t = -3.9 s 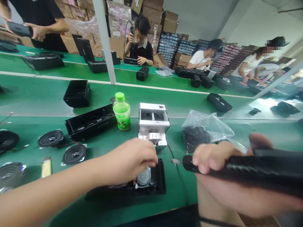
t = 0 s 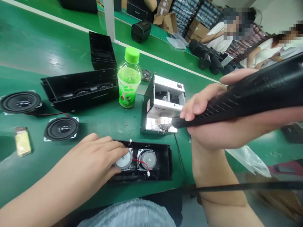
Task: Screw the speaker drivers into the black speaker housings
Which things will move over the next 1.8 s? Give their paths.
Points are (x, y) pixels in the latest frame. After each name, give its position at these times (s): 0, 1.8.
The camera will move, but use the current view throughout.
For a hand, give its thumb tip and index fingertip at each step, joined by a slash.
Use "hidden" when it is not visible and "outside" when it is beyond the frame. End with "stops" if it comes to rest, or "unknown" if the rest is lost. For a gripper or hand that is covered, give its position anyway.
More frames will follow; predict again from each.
black electric screwdriver: (244, 96) outside
left hand: (119, 163)/(127, 155) (124, 163)/(122, 167)

